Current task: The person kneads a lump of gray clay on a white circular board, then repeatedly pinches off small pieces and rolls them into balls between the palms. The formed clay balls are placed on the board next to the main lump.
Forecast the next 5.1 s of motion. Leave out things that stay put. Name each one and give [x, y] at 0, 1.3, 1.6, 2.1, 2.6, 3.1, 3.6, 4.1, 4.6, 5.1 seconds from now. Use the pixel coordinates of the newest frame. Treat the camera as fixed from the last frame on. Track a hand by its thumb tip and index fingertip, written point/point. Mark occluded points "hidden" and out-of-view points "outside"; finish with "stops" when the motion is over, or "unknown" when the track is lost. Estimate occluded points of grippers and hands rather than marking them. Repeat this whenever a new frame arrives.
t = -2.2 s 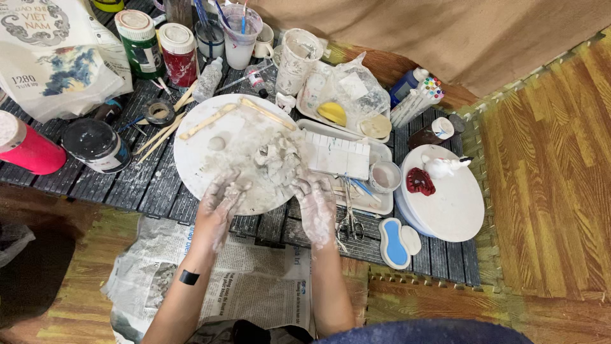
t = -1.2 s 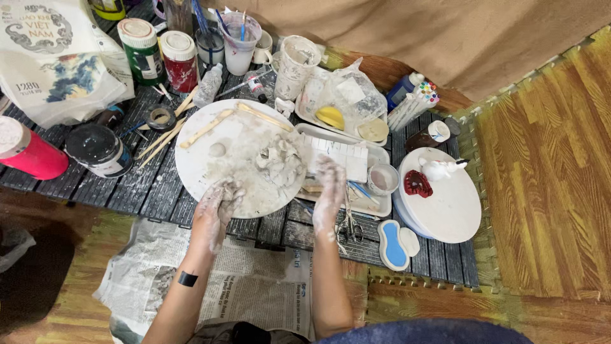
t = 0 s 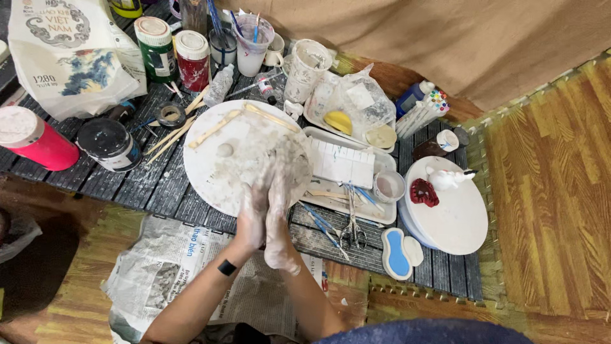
small gray clay ball: hidden [255, 221] [245, 211] [233, 199] [240, 194] [241, 194] [252, 189] [261, 194] [251, 193] [248, 185]
left hand: [245, 189]/[271, 168] [214, 192]/[242, 157] [250, 214]/[275, 185] [211, 193]/[232, 193] [244, 192]/[249, 187] [243, 194]/[248, 187] [258, 196]/[257, 181] [260, 200]/[259, 191] [255, 194]/[259, 189] [238, 184]/[254, 174]
right hand: [286, 223]/[284, 169] [278, 252]/[285, 191] [277, 205]/[291, 165] [286, 174]/[296, 156] [286, 166]/[294, 149] [295, 165]/[297, 159] [271, 195]/[279, 179] [263, 202]/[267, 188] [282, 187]/[283, 176] [286, 168]/[297, 144]

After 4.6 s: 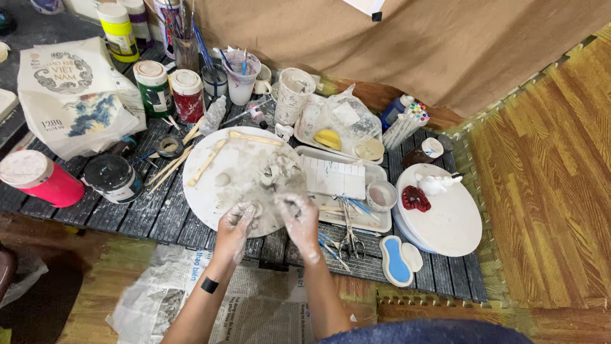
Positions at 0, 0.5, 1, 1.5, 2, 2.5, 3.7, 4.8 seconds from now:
small gray clay ball: [248, 209] [245, 201] [243, 211] [261, 213] hidden hidden [239, 236] hidden
left hand: [252, 210]/[256, 205] [235, 201]/[250, 190] [243, 211]/[248, 203] [229, 210]/[248, 193] [236, 202]/[248, 193] [201, 207]/[236, 184] [161, 223]/[205, 166] [208, 199]/[256, 161]
right hand: [277, 201]/[277, 191] [281, 183]/[289, 160] [284, 190]/[296, 166] [257, 221]/[258, 205] [240, 228]/[249, 187] [232, 255]/[235, 199] [217, 262]/[235, 200] [234, 266]/[256, 205]

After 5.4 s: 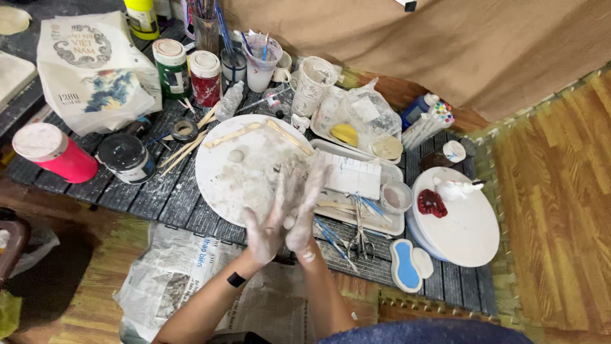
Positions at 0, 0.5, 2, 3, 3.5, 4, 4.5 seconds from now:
small gray clay ball: [289, 222] hidden [247, 221] [269, 225] [266, 222] [259, 220] [240, 200]
left hand: [244, 209]/[283, 171] [224, 187]/[273, 159] [221, 180]/[261, 162] [270, 234]/[265, 221] [265, 234]/[263, 219] [263, 228]/[254, 216] [241, 218]/[241, 196]
right hand: [295, 219]/[320, 171] [254, 230]/[288, 184] [260, 213]/[265, 187] [270, 232]/[274, 212] [268, 235]/[271, 212] [265, 232]/[270, 204] [280, 211]/[280, 203]

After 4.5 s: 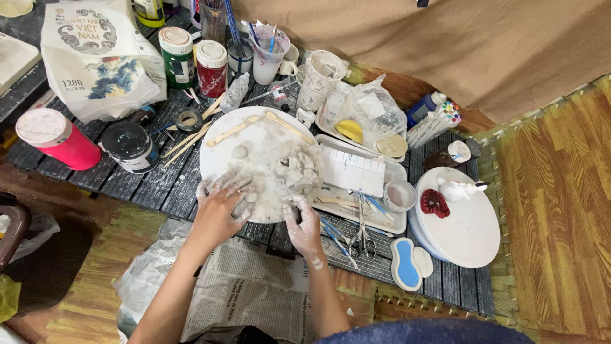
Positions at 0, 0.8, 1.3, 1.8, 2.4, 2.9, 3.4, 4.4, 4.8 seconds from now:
small gray clay ball: [246, 196] hidden hidden [265, 200] [265, 200] [265, 200] [265, 200] [256, 188] [248, 190]
left hand: [247, 214]/[247, 191] [279, 172]/[270, 150] [288, 173]/[262, 148] [255, 176]/[241, 156] [264, 215]/[250, 191] [263, 215]/[253, 202] [261, 219]/[253, 202] [252, 202]/[245, 190] [251, 202]/[239, 183]
right hand: [285, 208]/[286, 200] [308, 202]/[306, 189] [305, 203]/[302, 190] [296, 206]/[295, 196] [293, 207]/[293, 199] [286, 211]/[284, 199] [284, 215]/[282, 195] [292, 209]/[288, 199] [293, 207]/[291, 197]

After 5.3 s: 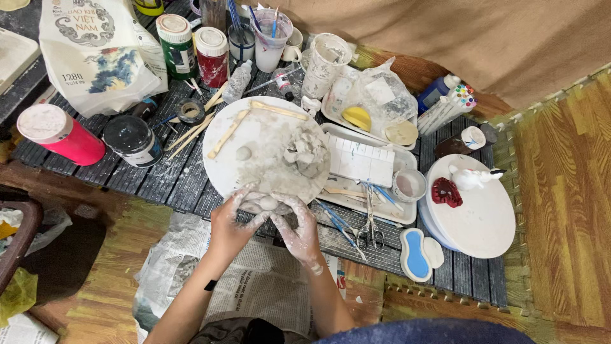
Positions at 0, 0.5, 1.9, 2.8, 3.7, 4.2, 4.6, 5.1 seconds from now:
small gray clay ball: [268, 203] [280, 209] [286, 215] [288, 215] [287, 212] [284, 212] [285, 216] [283, 211]
left hand: [266, 213]/[257, 189] [276, 222]/[275, 202] [282, 231]/[265, 188] [287, 228]/[260, 192] [286, 226]/[256, 197] [287, 226]/[254, 197] [285, 230]/[267, 204] [281, 231]/[254, 182]
right hand: [274, 215]/[277, 197] [284, 217]/[290, 199] [291, 221]/[294, 205] [285, 225]/[286, 206] [283, 224]/[288, 202] [290, 217]/[289, 205] [290, 218]/[287, 210] [292, 218]/[287, 205]

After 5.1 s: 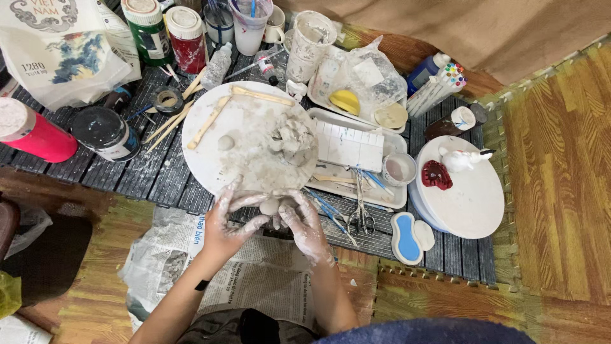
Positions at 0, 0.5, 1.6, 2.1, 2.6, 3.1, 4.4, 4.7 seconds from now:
small gray clay ball: [269, 206] [268, 211] [282, 206] [282, 202] [280, 208] [273, 210] [273, 210] [271, 215]
left hand: [269, 224]/[238, 176] [268, 228]/[248, 184] [275, 233]/[255, 196] [267, 230]/[246, 190] [271, 225]/[263, 193] [274, 221]/[263, 206] stops
right hand: [281, 210]/[275, 196] [276, 221]/[276, 197] [280, 219]/[289, 198] [280, 213]/[288, 195] [280, 220]/[285, 195] [276, 223]/[280, 200] [281, 218]/[279, 202] [276, 219]/[275, 200]

